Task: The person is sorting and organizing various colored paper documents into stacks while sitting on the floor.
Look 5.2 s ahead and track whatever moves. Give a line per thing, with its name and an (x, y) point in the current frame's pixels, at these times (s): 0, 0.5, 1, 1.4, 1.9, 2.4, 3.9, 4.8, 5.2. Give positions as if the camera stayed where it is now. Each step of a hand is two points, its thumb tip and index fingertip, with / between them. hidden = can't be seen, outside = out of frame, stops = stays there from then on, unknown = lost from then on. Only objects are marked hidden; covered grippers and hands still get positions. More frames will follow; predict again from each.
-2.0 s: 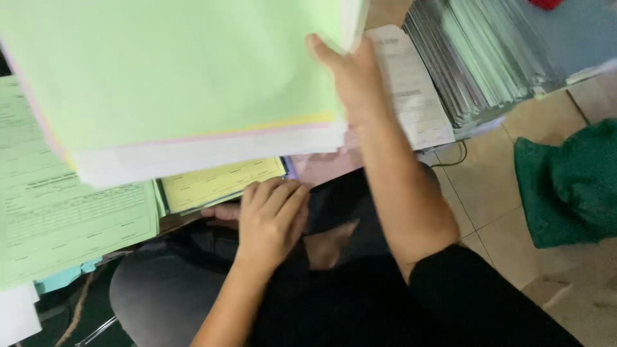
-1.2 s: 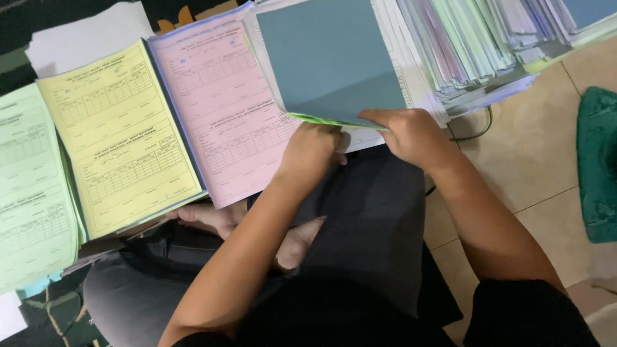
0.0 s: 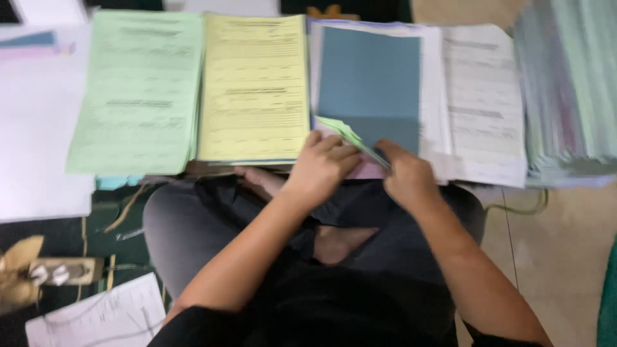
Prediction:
bundle of colored forms with a blue cover sheet: (374, 92) (249, 31) (272, 60) (143, 67) (172, 70) (615, 96) (511, 85) (372, 97) (374, 93)
left hand: (354, 163)/(354, 154) (247, 165)/(240, 147) (214, 132)/(208, 123) (139, 180)/(135, 166) (127, 134)/(130, 129) (461, 182)/(458, 172) (388, 181)/(383, 153) (342, 172)/(341, 174) (337, 167)/(335, 159)
right hand: (392, 167)/(384, 147) (294, 84)/(282, 70) (298, 111)/(317, 113) (162, 101)/(157, 95) (188, 100)/(205, 97) (616, 102)/(601, 57) (528, 141)/(532, 123) (392, 167)/(378, 154) (389, 165)/(387, 153)

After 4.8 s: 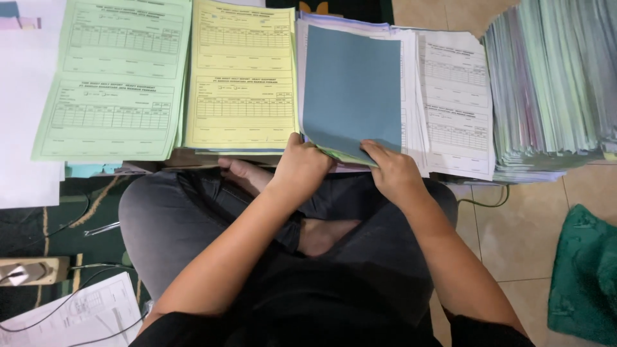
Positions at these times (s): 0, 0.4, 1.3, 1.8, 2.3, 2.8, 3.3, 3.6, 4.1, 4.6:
bundle of colored forms with a blue cover sheet: (357, 92) (360, 88) (379, 98) (372, 94) (374, 99) (371, 105) (370, 100) (369, 102) (363, 95) (367, 93)
left hand: (326, 164)/(325, 166) (323, 159)/(320, 150) (331, 152)/(312, 136) (337, 151)/(324, 130) (341, 170)/(346, 144) (354, 184)/(350, 143) (353, 182)/(337, 138) (350, 175)/(339, 135) (361, 177)/(360, 165) (359, 183)/(359, 174)
right hand: (374, 160)/(361, 147) (372, 158)/(369, 147) (383, 156)/(393, 149) (386, 162)/(400, 152) (395, 155)/(409, 143) (392, 158)/(405, 148) (387, 160)/(399, 150) (389, 161)/(402, 150) (385, 162)/(394, 151) (385, 162)/(392, 152)

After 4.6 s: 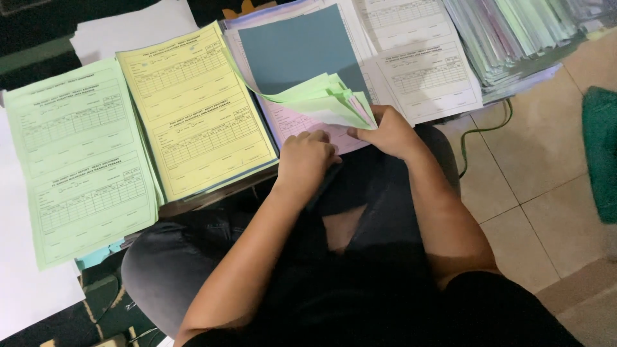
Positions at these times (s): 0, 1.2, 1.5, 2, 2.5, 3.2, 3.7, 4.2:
bundle of colored forms with a blue cover sheet: (304, 72) (303, 79) (302, 79) (303, 78) (304, 80) (302, 73) (193, 22) (152, 102)
left hand: (333, 161)/(330, 154) (318, 154)/(314, 160) (317, 153)/(313, 159) (319, 153)/(312, 159) (323, 159)/(315, 161) (317, 148)/(314, 152) (207, 182)/(190, 164) (174, 172)/(175, 176)
right hand: (349, 131)/(353, 118) (344, 151)/(333, 123) (342, 154)/(334, 125) (343, 154)/(334, 126) (345, 152)/(335, 126) (340, 146)/(335, 124) (260, 71)/(247, 55) (211, 163)/(199, 142)

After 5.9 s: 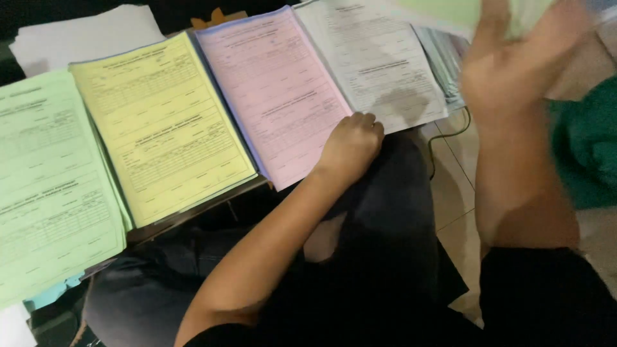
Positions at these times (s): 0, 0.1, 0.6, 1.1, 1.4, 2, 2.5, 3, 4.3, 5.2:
bundle of colored forms with a blue cover sheet: (453, 10) (369, 24) (379, 46) (386, 50) (386, 45) (271, 82) (269, 86) (196, 40) (5, 186) (498, 0)
left hand: (376, 133)/(374, 135) (380, 139)/(373, 123) (371, 123)/(374, 125) (376, 122)/(378, 124) (394, 114)/(395, 112) (292, 175)/(280, 168) (286, 165)/(282, 169) (183, 213)/(155, 191) (53, 278)/(48, 271) (391, 123)/(391, 122)
right hand: outside (424, 52)/(408, 14) (409, 112)/(393, 96) (407, 119)/(395, 101) (412, 119)/(397, 100) (319, 138)/(300, 132) (317, 156)/(307, 137) (256, 76)/(245, 54) (75, 225)/(66, 218) outside

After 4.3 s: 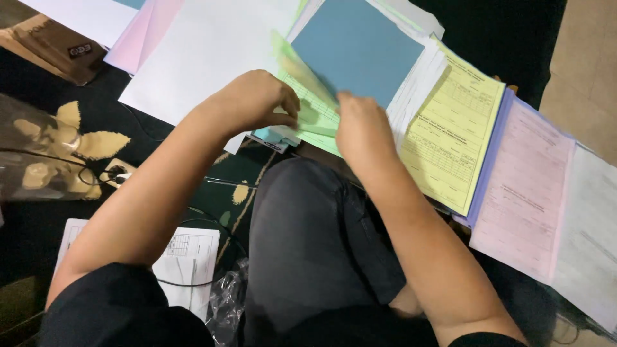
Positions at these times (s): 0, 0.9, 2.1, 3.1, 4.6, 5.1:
bundle of colored forms with a blue cover sheet: (359, 60) outside outside (549, 80) (376, 61) (489, 83)
left hand: (291, 124)/(290, 116) (576, 284)/(574, 283) (500, 253)/(513, 237) (400, 177)/(400, 157) (303, 132)/(309, 128) (505, 239)/(533, 231)
right hand: (348, 116)/(344, 106) outside outside (555, 144)/(562, 115) (353, 120)/(355, 127) (534, 136)/(531, 129)

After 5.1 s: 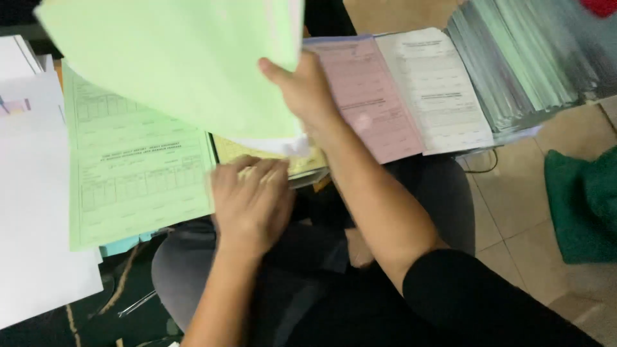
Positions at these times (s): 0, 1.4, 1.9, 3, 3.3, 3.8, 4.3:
bundle of colored forms with a blue cover sheet: (193, 58) (452, 71) (443, 72) (356, 78) (381, 35) (249, 76) (277, 56)
left hand: (287, 177)/(287, 160) (439, 134)/(438, 140) (429, 138)/(434, 133) (359, 149)/(357, 151) (261, 162)/(243, 142) (258, 169)/(246, 162) (216, 158)/(198, 140)
right hand: (266, 69)/(267, 61) (461, 133)/(451, 120) (446, 144)/(445, 124) (374, 152)/(364, 129) (428, 68)/(437, 63) (290, 141)/(280, 135) (323, 96)/(340, 98)

